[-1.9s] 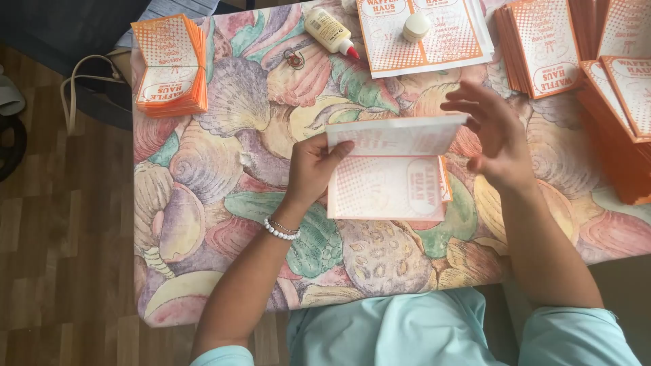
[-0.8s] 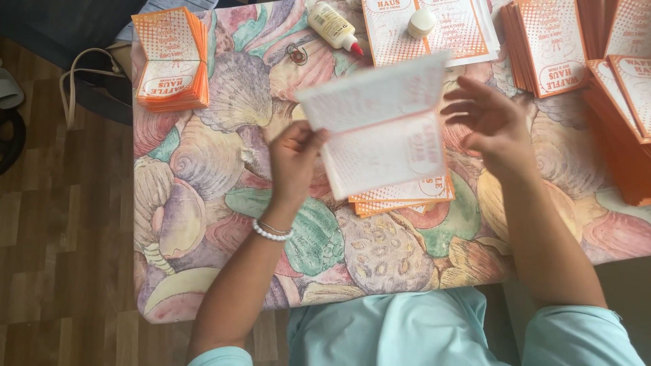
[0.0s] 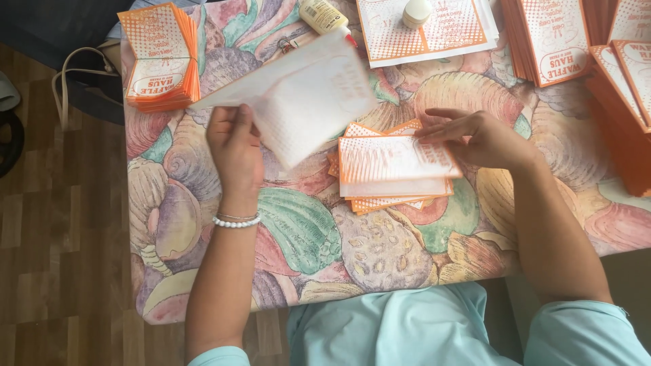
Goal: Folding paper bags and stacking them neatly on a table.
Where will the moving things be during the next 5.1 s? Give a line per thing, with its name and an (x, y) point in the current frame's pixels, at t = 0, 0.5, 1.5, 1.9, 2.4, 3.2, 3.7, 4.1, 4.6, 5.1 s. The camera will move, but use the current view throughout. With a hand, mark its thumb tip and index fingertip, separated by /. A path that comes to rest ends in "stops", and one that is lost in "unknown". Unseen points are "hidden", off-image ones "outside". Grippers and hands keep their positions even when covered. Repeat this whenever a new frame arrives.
Waffle Haus paper bag: (300, 100) (397, 182) (407, 189) hidden hidden hidden hidden hidden hidden hidden
Waffle Haus paper bag: hidden hidden (383, 163) (392, 141) (290, 120) (388, 197) hidden hidden hidden hidden
Waffle Haus paper bag: hidden hidden hidden hidden hidden hidden (380, 173) (395, 201) hidden hidden
Waffle Haus paper bag: hidden hidden hidden hidden (414, 136) (443, 128) (587, 112) (410, 165) (399, 187) (393, 183)
left hand: (247, 107)/(243, 96) (352, 162)/(366, 163) (350, 163)/(355, 155) (344, 144)/(343, 132) (247, 104)/(243, 111) (326, 144)/(318, 93) (327, 142)/(344, 136) (318, 146)/(339, 156) (382, 185)/(388, 148) (363, 162)/(370, 138)
right hand: (449, 142)/(420, 139) (527, 77)/(544, 64) (422, 156)/(434, 138) (428, 133)/(441, 105) (460, 122)/(456, 114) (473, 121)/(469, 118) (542, 121)/(539, 97) (447, 157)/(424, 143) (506, 86)/(547, 56) (568, 50)/(556, 64)

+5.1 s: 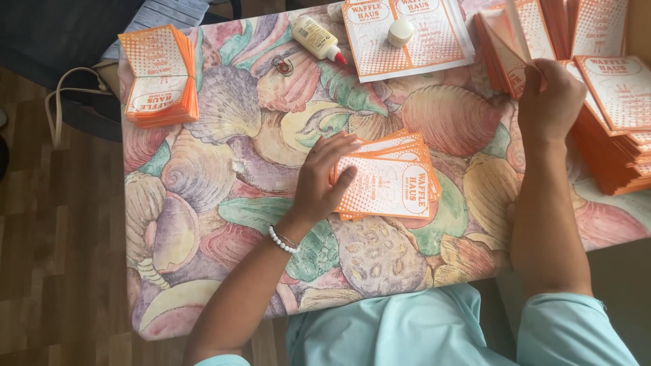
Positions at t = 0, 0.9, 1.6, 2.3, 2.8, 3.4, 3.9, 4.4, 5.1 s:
Waffle Haus paper bag: (511, 41) (383, 178) (413, 140) hidden hidden hidden hidden hidden hidden
Waffle Haus paper bag: hidden hidden hidden (384, 156) (398, 159) hidden hidden hidden hidden
Waffle Haus paper bag: hidden hidden (306, 119) (299, 104) (294, 92) (394, 178) (392, 177) hidden hidden
Waffle Haus paper bag: hidden hidden hidden hidden hidden hidden (410, 125) (377, 168) (393, 168)
left hand: (356, 168)/(361, 147) (334, 151)/(336, 151) (268, 121)/(265, 127) (332, 152)/(335, 146) (244, 116)/(246, 125) (338, 169)/(356, 172) (333, 145)/(326, 111) (334, 146)/(337, 139) (251, 118)/(254, 126)
right hand: (535, 65)/(526, 78) (435, 176)/(422, 102) (450, 132)/(454, 124) (420, 135)/(436, 120) (445, 146)/(415, 150) (515, 90)/(512, 99) (442, 130)/(456, 123) (411, 149)/(418, 126) (446, 151)/(411, 144)

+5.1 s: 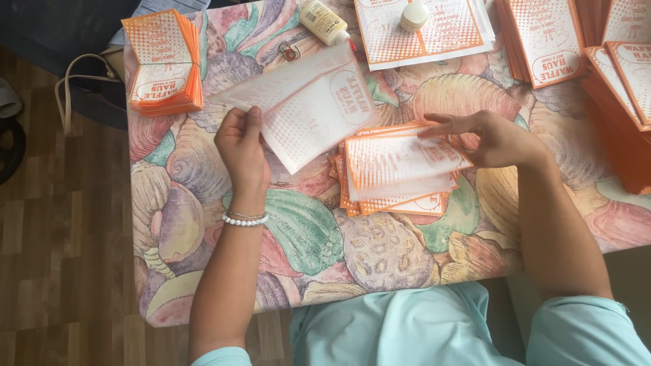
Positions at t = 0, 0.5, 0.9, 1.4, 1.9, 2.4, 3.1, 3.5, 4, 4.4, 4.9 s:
Waffle Haus paper bag: hidden (388, 147) (394, 153) (400, 159) hidden hidden hidden hidden hidden hidden hidden
Waffle Haus paper bag: (303, 106) (301, 97) (299, 90) (296, 81) (401, 183) (408, 181) hidden hidden hidden hidden hidden
Waffle Haus paper bag: hidden hidden hidden hidden hidden (545, 16) (381, 179) (398, 139) (337, 112) (398, 177) (400, 165)
Waffle Haus paper bag: hidden hidden hidden hidden hidden hidden hidden hidden (498, 71) (513, 66) (424, 141)
left hand: (256, 109)/(259, 117) (334, 141)/(337, 132) (336, 143)/(339, 137) (257, 110)/(251, 101) (353, 169)/(371, 172) (354, 166)/(371, 154) (347, 149)/(352, 144) (346, 142)/(346, 142) (290, 119)/(288, 134) (335, 157)/(357, 153) (348, 155)/(346, 149)
right hand: (459, 145)/(422, 138) (442, 136)/(443, 92) (444, 129)/(449, 121) (453, 145)/(421, 151) (520, 81)/(531, 75) (570, 42)/(564, 40) (444, 186)/(435, 85) (423, 129)/(432, 109) (518, 87)/(534, 98) (527, 85)/(513, 97) (468, 137)/(458, 141)

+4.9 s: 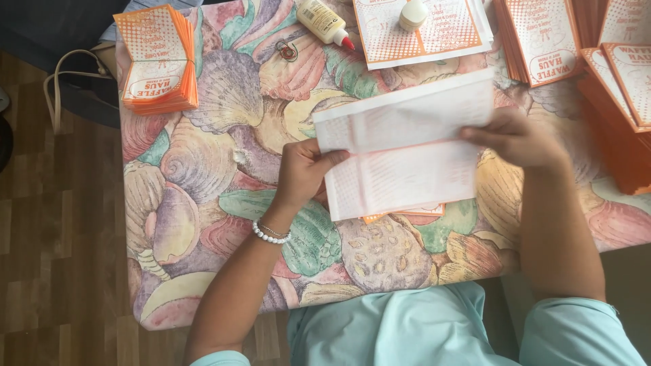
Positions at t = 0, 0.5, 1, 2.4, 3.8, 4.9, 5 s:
stack of orange and white paper bags: (405, 213) (405, 213) (405, 213) (391, 142) (395, 137) (405, 133) (401, 137)
Waffle Haus paper bag: (399, 164) (402, 151) (402, 151) hidden hidden hidden hidden
Waffle Haus paper bag: (376, 158) (407, 192) hidden hidden hidden hidden hidden
Waffle Haus paper bag: (422, 140) (518, 122) (402, 200) hidden hidden hidden hidden
left hand: (346, 154)/(345, 147) (358, 173)/(376, 173) (384, 194)/(327, 134) (382, 168)/(362, 124) (385, 168)/(373, 131) (388, 158)/(372, 137) (396, 158)/(377, 132)
right hand: (466, 136)/(456, 140) (577, 122)/(562, 92) (461, 155)/(430, 125) (384, 183)/(421, 91) (402, 187)/(385, 137) (535, 134)/(494, 63) (415, 192)/(407, 123)

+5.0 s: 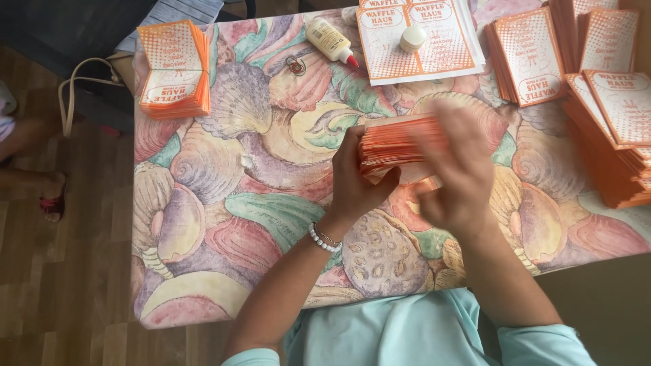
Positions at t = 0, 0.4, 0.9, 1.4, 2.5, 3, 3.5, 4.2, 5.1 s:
stack of orange and white paper bags: (401, 145) (408, 142) (411, 141) (412, 137) (411, 140) (408, 147) (405, 153) (409, 173) (389, 118)
left hand: (395, 165)/(379, 141) (389, 163)/(381, 142) (400, 162)/(385, 133) (399, 161)/(384, 144) (410, 152)/(381, 114) (413, 143)/(391, 113) (393, 146)/(395, 137) (353, 153)/(352, 130) (374, 145)/(358, 148)
right hand: (413, 193)/(407, 131) (532, 139)/(496, 71) (474, 153)/(505, 78) (531, 138)/(501, 71) (435, 155)/(431, 134) (427, 146)/(424, 135) (429, 149)/(425, 124) (382, 123)/(362, 103) (401, 145)/(406, 101)

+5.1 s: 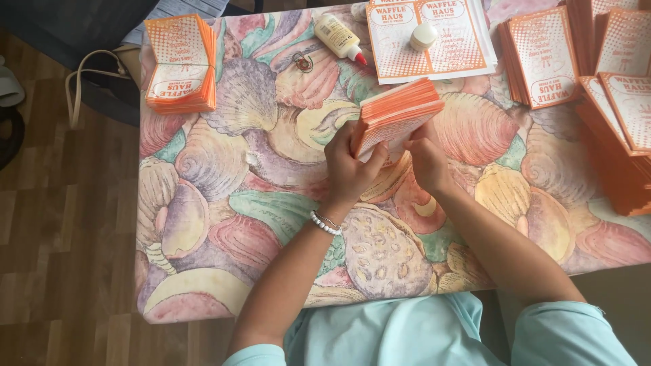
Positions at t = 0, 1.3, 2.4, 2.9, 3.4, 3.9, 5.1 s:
stack of orange and white paper bags: (397, 117) (398, 150) (392, 152) (397, 152) (393, 154) (391, 153) (390, 149)
left hand: (381, 145)/(365, 147) (364, 180)/(399, 99) (361, 183)/(378, 113) (359, 186)/(385, 110) (358, 184)/(381, 107) (361, 187)/(377, 112) (376, 166)/(370, 131)
right hand: (409, 145)/(415, 100) (407, 137)/(401, 125) (414, 202)/(400, 103) (429, 191)/(444, 112) (404, 153)/(413, 105) (368, 157)/(377, 127) (374, 186)/(374, 145)

